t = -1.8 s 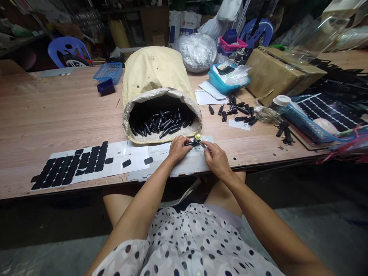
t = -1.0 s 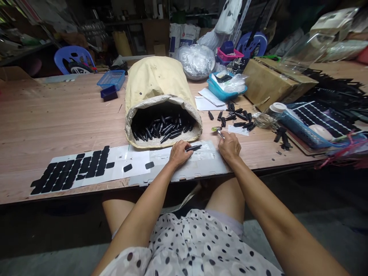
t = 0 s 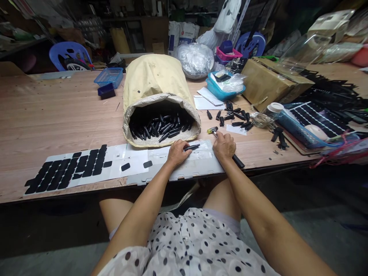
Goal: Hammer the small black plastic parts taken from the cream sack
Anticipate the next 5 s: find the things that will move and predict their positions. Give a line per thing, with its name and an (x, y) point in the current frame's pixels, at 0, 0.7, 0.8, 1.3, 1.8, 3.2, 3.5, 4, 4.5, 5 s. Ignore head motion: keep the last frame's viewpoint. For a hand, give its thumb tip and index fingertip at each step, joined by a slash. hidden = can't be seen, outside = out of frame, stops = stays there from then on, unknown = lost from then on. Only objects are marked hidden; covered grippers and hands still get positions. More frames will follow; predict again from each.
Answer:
small yellow-tipped hammer: (216, 135) (216, 135) (216, 135) (216, 135) (216, 134) (215, 135) (215, 135) (215, 135) (212, 138) (200, 148)
small black plastic part: (192, 147) (192, 147) (192, 147) (179, 194) hidden hidden hidden hidden hidden hidden
left hand: (189, 151)/(189, 148) (189, 150)/(189, 148) (189, 149)/(189, 148) (176, 197)/(178, 194) (176, 203)/(176, 198) (187, 150)/(188, 148) (188, 150)/(188, 147) stops
right hand: (217, 139)/(216, 134) (216, 139)/(215, 134) (216, 139)/(215, 134) (217, 139)/(215, 134) (217, 138)/(216, 134) (215, 139)/(215, 133) (215, 139)/(215, 133) (216, 138)/(215, 134) (215, 144)/(210, 137) (205, 152)/(198, 145)

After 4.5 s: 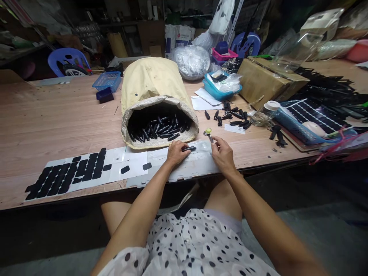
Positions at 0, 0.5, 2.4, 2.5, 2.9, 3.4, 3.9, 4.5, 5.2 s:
small yellow-tipped hammer: (210, 139) (199, 149) (213, 134) stops
left hand: (188, 152)/(188, 149) (189, 152)/(189, 149) (166, 185)/(170, 180) (169, 188)/(172, 183) (195, 179)/(196, 178) (170, 141)/(170, 139) stops
right hand: (213, 144)/(208, 138) (204, 153)/(196, 146) (213, 138)/(213, 134) stops

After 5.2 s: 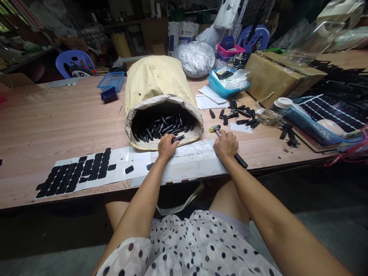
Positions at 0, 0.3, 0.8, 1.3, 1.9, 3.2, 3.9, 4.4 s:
small yellow-tipped hammer: (219, 133) (218, 133) (218, 133) (219, 133) (219, 133) (219, 133) (209, 142) (203, 146)
small black plastic part: (178, 138) (178, 138) (179, 139) (179, 139) (178, 138) (187, 143) (194, 148) (194, 147)
left hand: (176, 141)/(176, 140) (176, 142)/(176, 140) (176, 141)/(176, 140) (176, 142)/(176, 140) (176, 141)/(176, 140) (184, 145)/(185, 143) (193, 151)/(193, 148) (194, 151)/(194, 148)
right hand: (219, 137)/(219, 133) (219, 137)/(219, 133) (219, 137)/(219, 133) (219, 138)/(219, 133) (219, 137)/(219, 133) (219, 137)/(219, 133) (213, 147)/(206, 139) (205, 151)/(198, 144)

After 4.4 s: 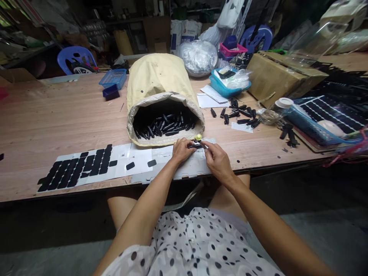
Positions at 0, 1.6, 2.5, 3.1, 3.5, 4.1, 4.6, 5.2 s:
small yellow-tipped hammer: (203, 145) (219, 134) (219, 135) (218, 134) (214, 138) (201, 147) (221, 135) (217, 133)
small black plastic part: hidden hidden (166, 131) (196, 145) stops
left hand: (194, 149)/(194, 147) (174, 181)/(180, 181) (168, 136)/(169, 134) (191, 148)/(194, 146) stops
right hand: (205, 150)/(198, 143) (220, 138)/(219, 133) (218, 139)/(218, 133) (218, 138)/(218, 133) (217, 142)/(212, 136) (205, 153)/(199, 146) (221, 138)/(218, 133) (218, 137)/(217, 132)

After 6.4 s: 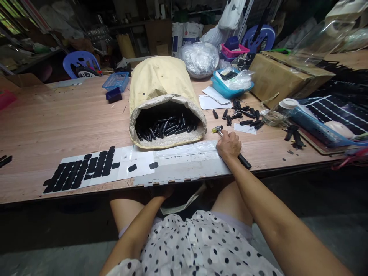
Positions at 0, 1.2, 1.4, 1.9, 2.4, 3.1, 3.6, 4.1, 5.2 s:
open bag with a thin pale rim: (183, 206) (179, 213) (178, 214) (178, 205) (183, 208) (183, 199) (185, 205) (176, 208) (185, 207)

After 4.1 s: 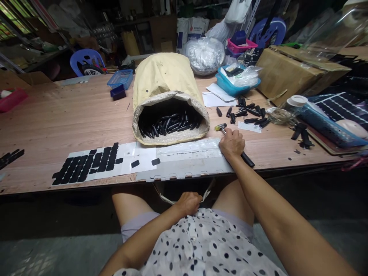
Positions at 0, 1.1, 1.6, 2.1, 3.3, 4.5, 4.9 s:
small yellow-tipped hammer: (224, 131) (223, 132) (223, 132) (215, 142) (227, 135) stops
small black plastic part: hidden (166, 134) (198, 146) (198, 146) (200, 146) hidden hidden
open bag with a thin pale rim: (177, 204) (186, 203) stops
left hand: (197, 207)/(199, 207) (167, 137)/(168, 135) (198, 149)/(198, 143) (198, 148)/(199, 145) (200, 148)/(200, 145) (182, 191)/(182, 185) (165, 130)/(168, 130)
right hand: (223, 137)/(224, 132) (223, 137)/(223, 132) (223, 136)/(223, 132) (220, 147)/(214, 139) (229, 139)/(226, 134) (227, 139)/(225, 134) (226, 139)/(225, 133)

